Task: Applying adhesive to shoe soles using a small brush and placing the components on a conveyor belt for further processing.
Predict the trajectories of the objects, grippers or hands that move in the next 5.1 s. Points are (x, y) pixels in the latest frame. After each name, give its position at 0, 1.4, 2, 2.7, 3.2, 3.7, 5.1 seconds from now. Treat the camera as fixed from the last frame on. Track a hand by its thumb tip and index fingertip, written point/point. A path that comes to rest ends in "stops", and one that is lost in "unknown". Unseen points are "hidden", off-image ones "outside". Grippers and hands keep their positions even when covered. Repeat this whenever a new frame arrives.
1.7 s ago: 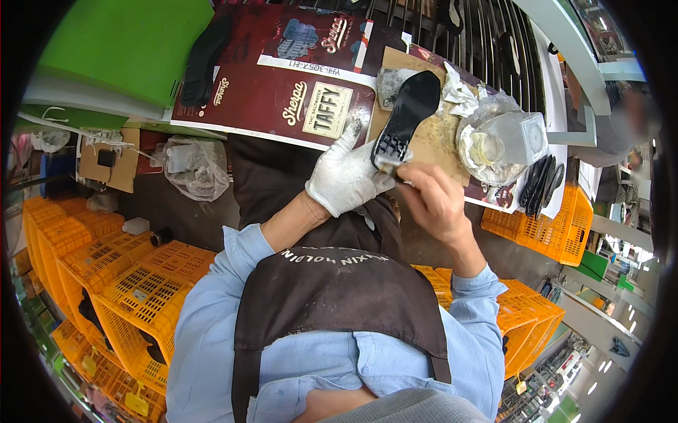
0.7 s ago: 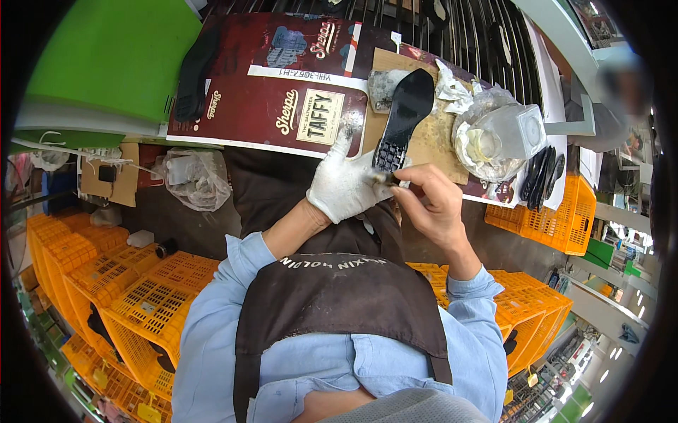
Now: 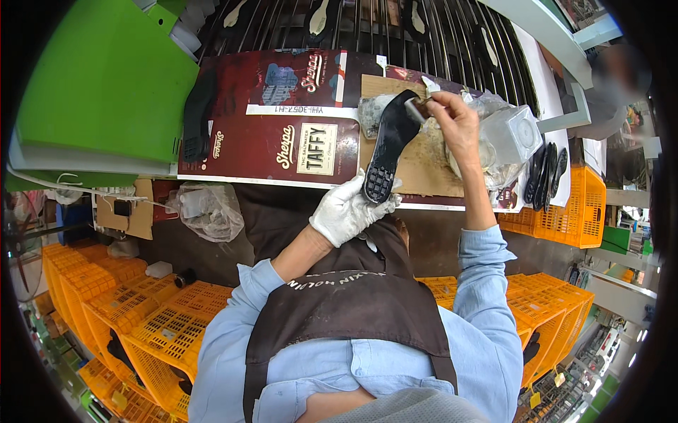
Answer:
small adhesive brush: (420, 109) (384, 97) (364, 115) (390, 108) (384, 168) (364, 194) (411, 87)
black shoe sole: (390, 145) (377, 145) (371, 150) (373, 151) (385, 146) (390, 142) (383, 144)
left hand: (358, 173)/(387, 172) (333, 167)/(357, 153) (331, 166)/(353, 156) (335, 165)/(363, 159) (335, 164)/(374, 160) (328, 158)/(388, 163) (341, 169)/(362, 148)
right hand: (432, 104)/(434, 95) (398, 85)/(393, 79) (375, 105)/(371, 98) (397, 111)/(393, 97) (400, 180)/(397, 169) (379, 203)/(375, 194) (412, 89)/(408, 81)

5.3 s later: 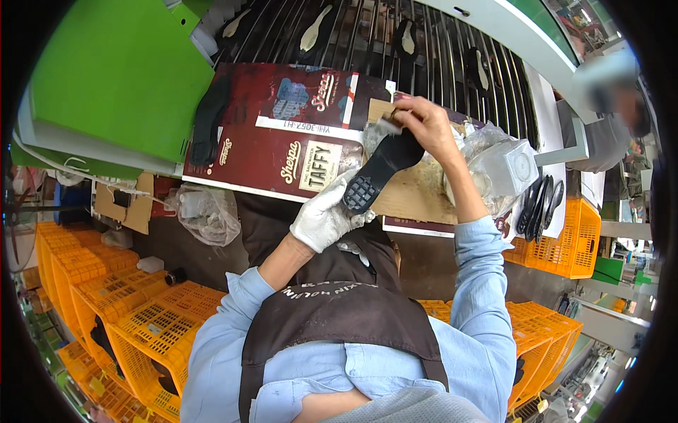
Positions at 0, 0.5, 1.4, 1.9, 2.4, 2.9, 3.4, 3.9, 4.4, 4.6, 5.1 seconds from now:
small adhesive brush: (391, 121) (447, 160) (421, 183) (423, 171) (391, 164) (379, 159) (381, 160) (397, 180) (409, 193) (406, 192) (396, 184)
black shoe sole: (381, 169) (372, 127) hidden hidden outside stops
left hand: (338, 186)/(360, 170) (313, 183)/(346, 146) outside outside outside outside outside outside (558, 36)/(547, 15) (545, 27)/(542, 15) (538, 26)/(540, 17)
right hand: (405, 114)/(404, 105) (460, 161)/(462, 152) (438, 187)/(435, 176) (431, 176)/(426, 171) (404, 171)/(399, 164) (390, 163)/(384, 154) (396, 166)/(388, 162) (410, 186)/(404, 186) (422, 197)/(414, 186) (419, 196)/(411, 186) (409, 190)/(404, 187)

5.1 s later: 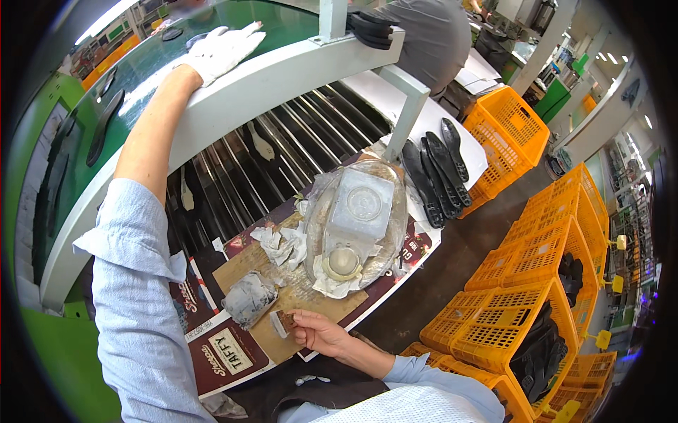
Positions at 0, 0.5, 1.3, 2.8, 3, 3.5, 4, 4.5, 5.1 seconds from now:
small adhesive brush: (283, 323) (278, 322) (279, 344) (270, 342) (270, 340) (268, 341) (265, 341) (263, 342) (260, 350)
left hand: (254, 46)/(256, 30) (242, 33)/(235, 12) (172, 299)/(163, 282) (162, 354)/(138, 359) (161, 347)/(144, 355) (157, 346)/(141, 355) (149, 348)/(137, 356) (160, 347)/(141, 350) (163, 347)/(141, 347)
right hand: (296, 316)/(291, 317) (292, 316)/(287, 316) (291, 338)/(287, 338) (279, 335)/(277, 335) (281, 334)/(278, 334) (293, 307)/(289, 309) (270, 323)/(275, 328) (270, 337)/(268, 339) (269, 344)/(264, 343)

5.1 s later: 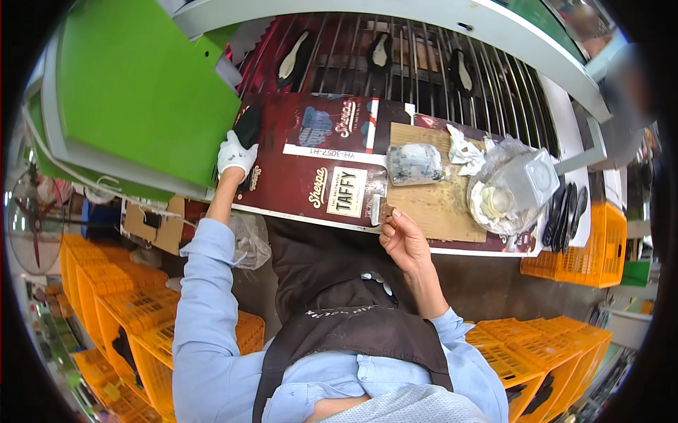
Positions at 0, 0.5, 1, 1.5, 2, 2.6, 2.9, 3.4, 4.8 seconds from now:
small adhesive brush: (381, 210) (410, 205) (511, 199) (503, 197) (504, 201) (499, 199) (501, 192) (474, 179) (458, 149)
black shoe sole: (246, 135) (294, 141) (293, 146) (293, 147) (288, 147) (276, 150) (301, 146) (418, 195) (414, 196)
left hand: (257, 147)/(233, 132) (305, 155)/(274, 137) (303, 185)/(275, 157) (302, 183)/(276, 157) (288, 186)/(267, 161) (252, 166)/(264, 161) (286, 185)/(299, 169) (412, 234)/(416, 220) (400, 238)/(411, 220)
right hand: (397, 211)/(390, 208) (428, 210)/(425, 203) (514, 202)/(521, 195) (506, 199)/(511, 192) (510, 206)/(515, 198) (505, 204)/(510, 196) (506, 199)/(511, 192) (486, 184)/(487, 173) (459, 151)/(460, 144)

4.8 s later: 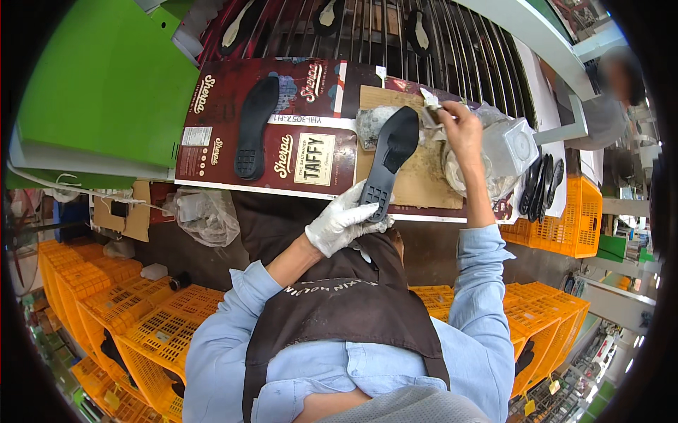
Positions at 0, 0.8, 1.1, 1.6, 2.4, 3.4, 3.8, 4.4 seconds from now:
small adhesive brush: (433, 113) (403, 115) (385, 129) (375, 146) (378, 121) (371, 193) (364, 206) (375, 173)
black shoe sole: (388, 162) (379, 164) (375, 168) (370, 171) (367, 166) (379, 161) (380, 161) (388, 160)
left hand: (375, 207)/(385, 187) (368, 209)/(373, 181) (367, 208)/(371, 181) (361, 203)/(370, 177) (364, 211)/(370, 179) (318, 165)/(378, 169) (324, 165)/(382, 170) (331, 163)/(388, 168)
right hand: (434, 116)/(436, 109) (418, 98)/(416, 91) (398, 109)/(393, 102) (382, 133)/(375, 125) (385, 126)/(380, 108) (385, 209)/(382, 194) (379, 224)/(375, 211) (384, 185)/(382, 171)

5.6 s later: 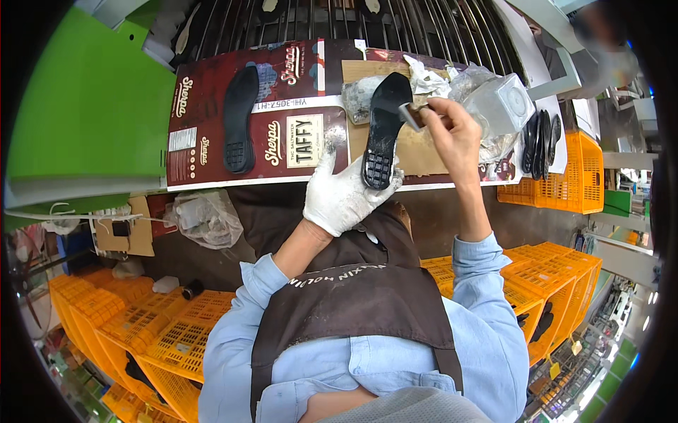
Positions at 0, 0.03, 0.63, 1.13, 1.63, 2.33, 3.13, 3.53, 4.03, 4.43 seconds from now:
small adhesive brush: (413, 115) (407, 119) (429, 89) (396, 81) (378, 74) (377, 97) (361, 187) (393, 161) (411, 152) (473, 133)
black shoe sole: (383, 129) (384, 129) (381, 128) (374, 132) (366, 130) (359, 132) (374, 125) (376, 131) (307, 103) (298, 108)
left hand: (328, 145)/(387, 149) (329, 145)/(387, 149) (349, 157)/(376, 151) (334, 157)/(348, 141) (322, 158)/(340, 135) (317, 154)/(342, 137) (332, 157)/(354, 142) (338, 164)/(355, 141) (283, 148)/(298, 129) (274, 148)/(292, 132)
right hand: (416, 118)/(419, 107) (414, 120)/(415, 109) (432, 85)/(435, 78) (406, 67)/(405, 60) (383, 68)/(378, 61) (384, 101)/(379, 87) (372, 191)/(368, 177) (412, 162)/(415, 145) (429, 152)/(431, 138) (479, 136)/(483, 127)

